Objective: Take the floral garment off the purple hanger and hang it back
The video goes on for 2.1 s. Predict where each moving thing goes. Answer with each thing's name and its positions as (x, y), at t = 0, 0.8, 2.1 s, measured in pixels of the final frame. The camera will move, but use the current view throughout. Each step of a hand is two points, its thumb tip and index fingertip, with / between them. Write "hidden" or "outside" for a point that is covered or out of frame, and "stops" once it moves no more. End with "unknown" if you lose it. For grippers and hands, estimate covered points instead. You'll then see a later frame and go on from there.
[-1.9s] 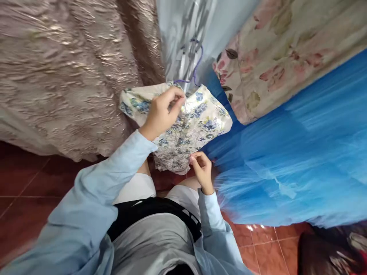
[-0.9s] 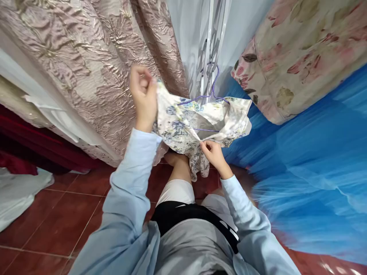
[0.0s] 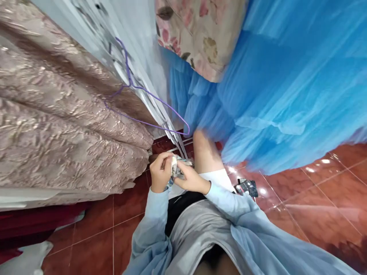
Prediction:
white garment with blue floral print: (175, 170) (184, 165) (159, 128)
purple wire hanger: (140, 103) (140, 103) (138, 88)
right hand: (175, 180)/(168, 165) (190, 142)/(187, 144) (167, 89)/(175, 97)

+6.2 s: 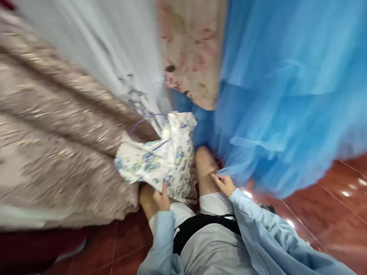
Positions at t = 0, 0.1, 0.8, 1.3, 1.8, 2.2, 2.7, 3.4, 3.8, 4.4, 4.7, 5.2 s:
white garment with blue floral print: (166, 162) (165, 160) (157, 162) (166, 152) (157, 158) (150, 159) (157, 159) (148, 158) (157, 190) (172, 167) (163, 167) (163, 159)
left hand: (165, 182)/(166, 185) (164, 184)/(165, 184) (150, 188)/(143, 185) (176, 179)/(177, 181) (173, 182)/(172, 188) (168, 179)/(166, 176) (135, 135)/(138, 136) (75, 163)/(92, 163) (149, 164)/(153, 163) (157, 177)/(160, 178) (144, 180)/(148, 181) unknown
right hand: (209, 177)/(215, 186) (197, 175)/(200, 181) (169, 172)/(173, 174) (172, 181)/(177, 187) (140, 137)/(144, 142) (138, 128)/(144, 135) (144, 139)/(151, 145) (151, 173)/(156, 176) (151, 187)/(156, 181) (173, 128)/(176, 133) (160, 130)/(170, 136) (172, 127)/(178, 130)

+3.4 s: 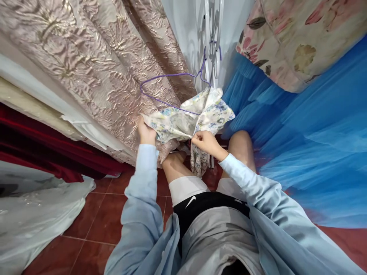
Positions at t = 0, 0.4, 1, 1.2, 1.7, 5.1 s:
white garment with blue floral print: (194, 126) (198, 158) (215, 143) (206, 140) (209, 132) hidden
left hand: (137, 108)/(147, 114) (200, 131)/(200, 132) (197, 147)/(196, 149) (185, 145)/(186, 148) unknown
right hand: (193, 141)/(197, 145) (193, 153)/(196, 149) (234, 102)/(233, 109) (221, 100)/(224, 110) (235, 100)/(238, 106) (208, 194)/(200, 194)

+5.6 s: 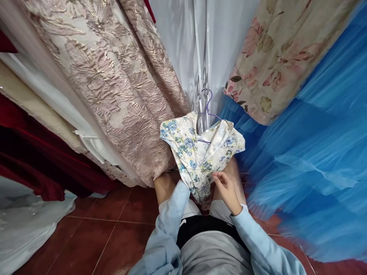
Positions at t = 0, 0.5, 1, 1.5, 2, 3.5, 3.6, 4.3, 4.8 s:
white garment with blue floral print: hidden (202, 154) (205, 153) (206, 148) (206, 149) (209, 145) (207, 146) (206, 165) (204, 180)
right hand: (213, 177)/(211, 177) (200, 172)/(204, 178) (206, 177)/(207, 182) (211, 150)/(213, 153) (212, 125)/(214, 129) (205, 169)/(207, 172) (204, 171)/(206, 174) (204, 185)/(204, 188) (197, 178)/(197, 179)

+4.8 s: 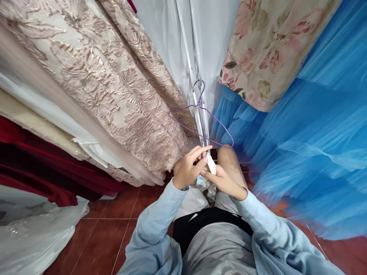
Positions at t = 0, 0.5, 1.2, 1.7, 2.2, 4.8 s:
white garment with blue floral print: (205, 174) (227, 173) (205, 143) (212, 143) (217, 142) (198, 150)
purple wire hanger: (201, 122) (201, 122) (201, 122) (203, 108) (207, 96) (189, 116)
left hand: (209, 159)/(215, 152) (206, 173)/(202, 173) (166, 137)/(165, 135) (180, 118)/(179, 114) (179, 104)/(181, 106) (180, 174)/(186, 165)
right hand: (199, 173)/(199, 174) (241, 149)/(249, 156) (218, 115)/(220, 118) (228, 114)/(230, 116) (233, 111)/(242, 123) (206, 168)/(207, 171)

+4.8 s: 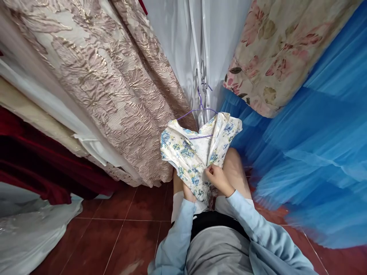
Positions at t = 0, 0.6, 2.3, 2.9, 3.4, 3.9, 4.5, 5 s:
white garment with blue floral print: (200, 153) (201, 146) (202, 147) (217, 172) (228, 152) (219, 144) (198, 145) (200, 152)
left hand: (180, 176)/(187, 167) (207, 176)/(210, 177) (163, 136)/(166, 140) (215, 161)/(216, 157) (215, 167)/(212, 158) (213, 156)/(209, 160) (161, 133)/(162, 132) (171, 137)/(172, 137)
right hand: (207, 171)/(208, 174) (204, 159)/(209, 165) (195, 162)/(195, 165) (225, 149)/(223, 151) (226, 112)/(224, 115) (217, 116)/(219, 119) (211, 119)/(212, 122) unknown

